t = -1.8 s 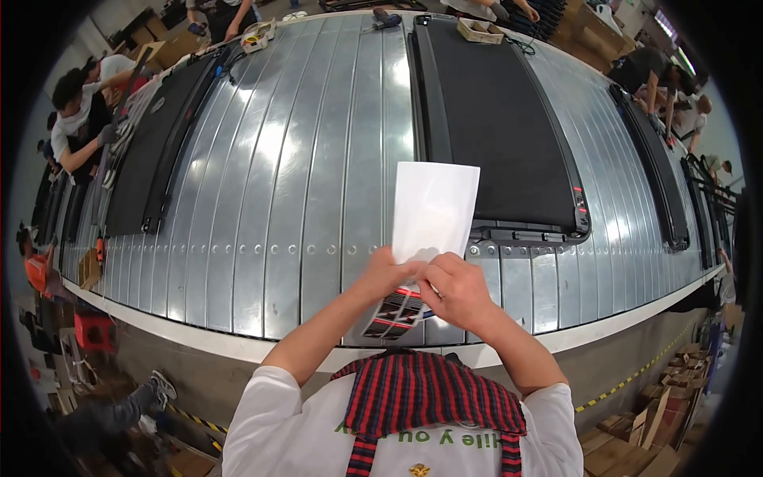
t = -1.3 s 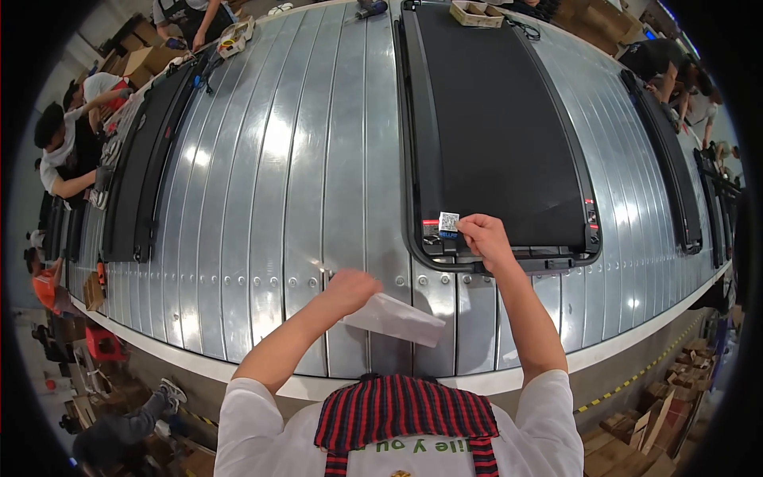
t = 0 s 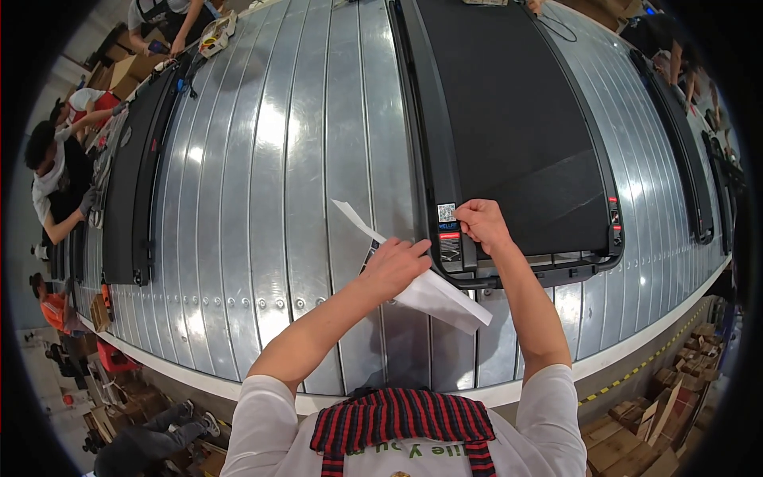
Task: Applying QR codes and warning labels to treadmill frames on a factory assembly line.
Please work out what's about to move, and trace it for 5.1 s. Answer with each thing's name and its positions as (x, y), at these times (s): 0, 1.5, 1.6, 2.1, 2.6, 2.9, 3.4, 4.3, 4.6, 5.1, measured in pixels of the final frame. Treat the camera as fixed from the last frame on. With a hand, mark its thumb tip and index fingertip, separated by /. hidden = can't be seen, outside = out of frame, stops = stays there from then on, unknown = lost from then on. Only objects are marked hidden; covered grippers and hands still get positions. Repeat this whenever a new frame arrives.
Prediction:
white label backing sheets: (423, 286) (289, 286) (304, 293) (303, 353) (246, 351) (268, 365) (300, 369) (233, 367) (242, 358) (231, 355)
red and black warning label: hidden (308, 359) (316, 366) (333, 404) (338, 405) (340, 406) (345, 408) hidden hidden (245, 407)
left hand: (415, 268)/(416, 268) (263, 312)/(285, 299) (276, 322)/(297, 310) (282, 370)/(303, 350) (257, 387)/(269, 366) (284, 405)/(295, 386) (318, 406)/(321, 383) (247, 411)/(261, 386) (247, 398)/(258, 377) (238, 357)/(250, 343)
right hand: (455, 212)/(457, 216) (429, 314)/(422, 303) (375, 353)/(375, 340) (331, 385)/(343, 372) (275, 400)/(279, 396) (302, 405)/(307, 399) (344, 421)/(344, 416) (276, 401)/(281, 397) (273, 396)/(278, 394) (244, 413)/(237, 410)

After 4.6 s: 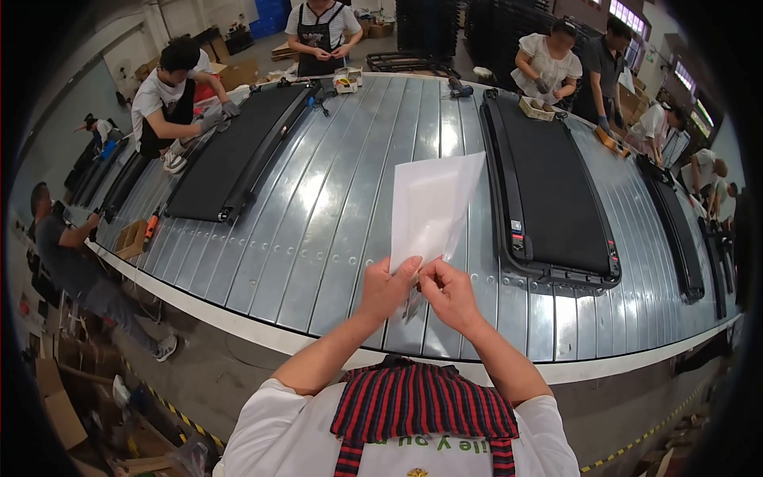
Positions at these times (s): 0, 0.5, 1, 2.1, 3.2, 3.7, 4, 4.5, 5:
white label backing sheets: (428, 227) (412, 229) (412, 238) (427, 300) (470, 387) (529, 353) (521, 342) (508, 356) (500, 354)
red and black warning label: hidden (415, 264) hidden hidden (474, 336) (537, 302) (523, 291) (479, 312) (470, 327)
left hand: (417, 259)/(414, 261) (396, 248)/(396, 252) (392, 265)/(391, 265) (399, 307)/(397, 304) (432, 423)/(424, 404) (498, 386)/(490, 367) (483, 376)/(483, 362) (462, 375)/(477, 365) (449, 375)/(469, 362)
right hand: (424, 276)/(424, 280) (397, 281)/(399, 271) (392, 282)/(389, 275) (462, 311)/(475, 278) (492, 385)/(486, 348) (551, 348)/(546, 312) (544, 326)/(541, 294) (490, 310)/(490, 313) (480, 323)/(484, 328)

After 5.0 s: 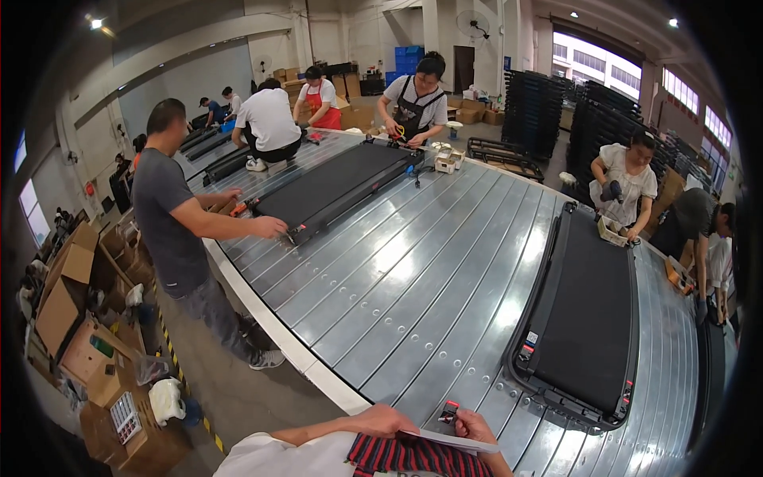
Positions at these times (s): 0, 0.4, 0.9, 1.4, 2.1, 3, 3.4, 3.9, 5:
white label backing sheets: (451, 440) (445, 437) (442, 433) (430, 429) (420, 422) (403, 413) (371, 431) (339, 467) outside
red and black warning label: (448, 413) (438, 407) (426, 408) (422, 405) (406, 402) (395, 393) (394, 407) (376, 437) (467, 432)
left hand: (395, 435)/(419, 432) (390, 432)/(412, 430) (389, 429)/(406, 427) (378, 422)/(396, 419) (367, 417)/(387, 414) (357, 412)/(369, 408) (327, 428)/(337, 424) (295, 467)/(308, 462) outside/(398, 475)
right hand: (459, 413)/(460, 419) (451, 407)/(451, 414) (439, 406)/(439, 415) (435, 402)/(433, 410) (419, 398)/(421, 411) (403, 390)/(402, 400) (402, 405)/(403, 414) (387, 435)/(385, 443) (481, 432)/(474, 439)

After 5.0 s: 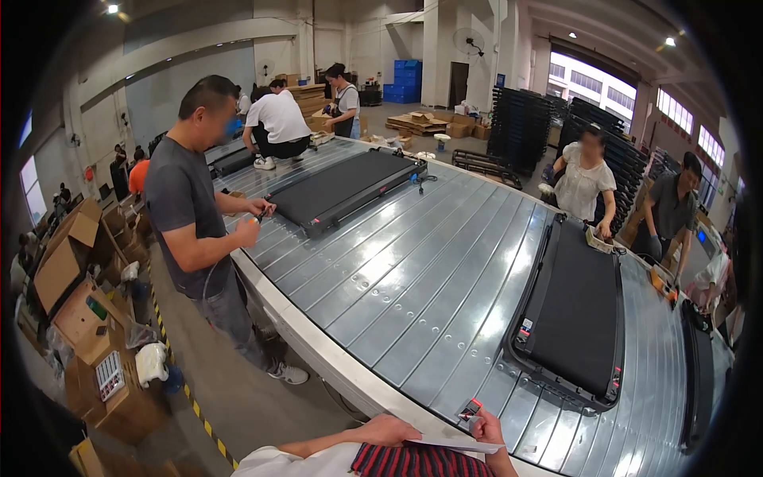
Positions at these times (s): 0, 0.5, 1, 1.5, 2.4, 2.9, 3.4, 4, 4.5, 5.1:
white label backing sheets: (453, 442) (476, 433) (465, 411) (460, 404) (444, 390) (437, 388) (405, 387) (383, 397) (447, 415) (482, 430)
red and black warning label: (470, 410) (475, 398) (462, 388) (452, 398) (434, 391) (436, 392) (413, 387) (415, 394) (450, 409) (475, 426)
left hand: (405, 447)/(418, 441) (430, 438)/(440, 432) (423, 414)/(426, 408) (420, 405)/(422, 401) (405, 392)/(407, 389) (399, 390)/(399, 388) (361, 391)/(371, 387) (342, 393)/(351, 394) (407, 418)/(411, 417) (441, 433)/(443, 429)
right hand: (483, 409)/(476, 416) (489, 396)/(482, 404) (475, 385)/(471, 395) (464, 393)/(458, 403) (445, 388)/(443, 399) (445, 390)/(439, 398) (423, 381)/(414, 386) (425, 388)/(425, 398) (463, 403)/(458, 413) (486, 421)/(479, 430)

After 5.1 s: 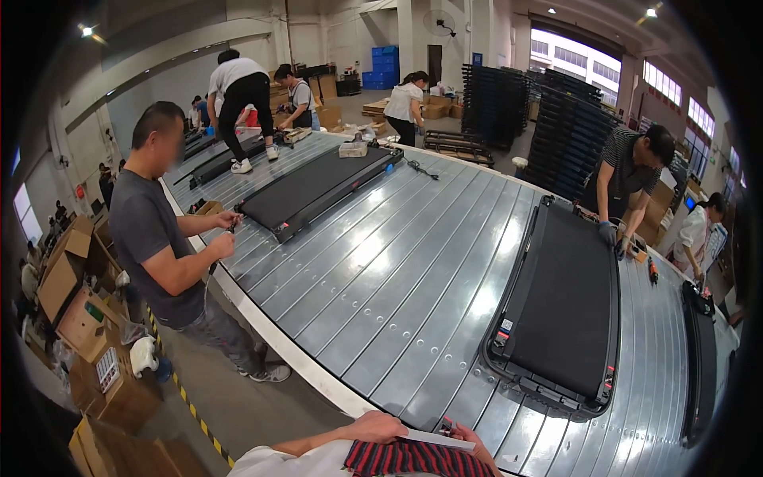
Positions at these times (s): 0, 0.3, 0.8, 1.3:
white label backing sheets: (439, 439) (430, 429) (423, 422) (412, 430)
red and black warning label: (445, 427) (432, 419) (444, 406) (459, 431)
left hand: (393, 440)/(396, 435) (388, 432)/(391, 427) (377, 423)/(383, 419) (367, 425)/(374, 423)
right hand: (457, 422)/(449, 432) (449, 416)/(442, 424) (456, 402)/(450, 412) (468, 436)/(461, 444)

